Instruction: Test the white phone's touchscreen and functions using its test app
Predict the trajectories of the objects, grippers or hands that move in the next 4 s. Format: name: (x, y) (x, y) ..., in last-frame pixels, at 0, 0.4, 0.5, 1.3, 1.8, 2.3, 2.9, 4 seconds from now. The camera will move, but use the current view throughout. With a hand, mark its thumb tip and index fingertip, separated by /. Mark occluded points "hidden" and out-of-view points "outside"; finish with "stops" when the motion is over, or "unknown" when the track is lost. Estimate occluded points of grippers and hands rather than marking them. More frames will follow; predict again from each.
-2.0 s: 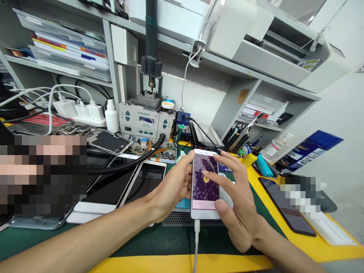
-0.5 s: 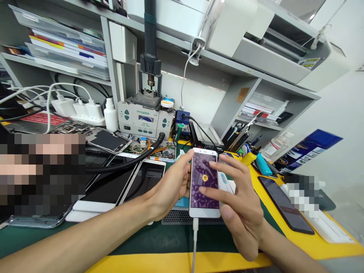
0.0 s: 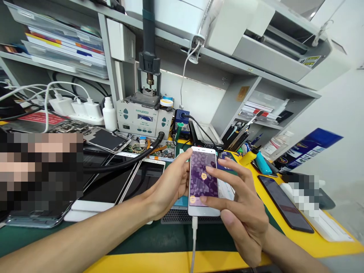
white smartphone: (204, 181) (203, 180) (203, 180) (203, 180) (203, 180) (203, 171) (208, 171) (208, 172)
right hand: (224, 212)/(204, 205) (226, 212)/(208, 209) (229, 206)/(210, 201) (219, 186)/(217, 157) (221, 190)/(223, 153) (217, 177)/(200, 164) (212, 173)/(199, 162) (216, 175)/(200, 163)

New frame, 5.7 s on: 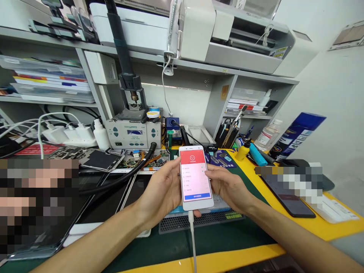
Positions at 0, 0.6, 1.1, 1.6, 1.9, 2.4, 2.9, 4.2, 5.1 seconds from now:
left hand: (185, 160)/(205, 159) (189, 167)/(204, 163) (191, 175)/(203, 164) (192, 174)/(202, 164) (193, 176)/(200, 164) (193, 176)/(203, 166) (196, 176)/(202, 164) stops

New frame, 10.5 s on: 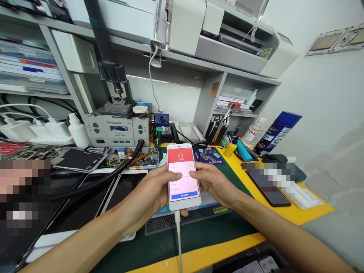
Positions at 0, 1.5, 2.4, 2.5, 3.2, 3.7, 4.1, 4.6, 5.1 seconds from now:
left hand: (184, 173)/(191, 161) (178, 163)/(190, 160) (179, 164)/(192, 162) (179, 166)/(192, 162) (179, 168)/(191, 161) (182, 171)/(190, 161) stops
right hand: (188, 172)/(177, 167) (189, 167)/(177, 168) (190, 165)/(177, 166) (190, 165)/(177, 165) (189, 168)/(176, 165) stops

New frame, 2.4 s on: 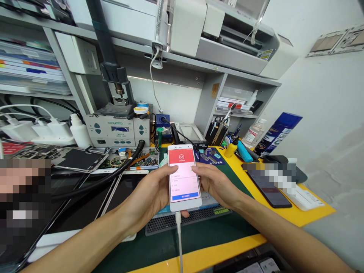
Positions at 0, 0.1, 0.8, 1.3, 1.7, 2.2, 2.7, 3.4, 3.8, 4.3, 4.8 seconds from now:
left hand: (180, 165)/(192, 163) (180, 166)/(192, 163) (179, 168)/(192, 161) (182, 172)/(191, 161) stops

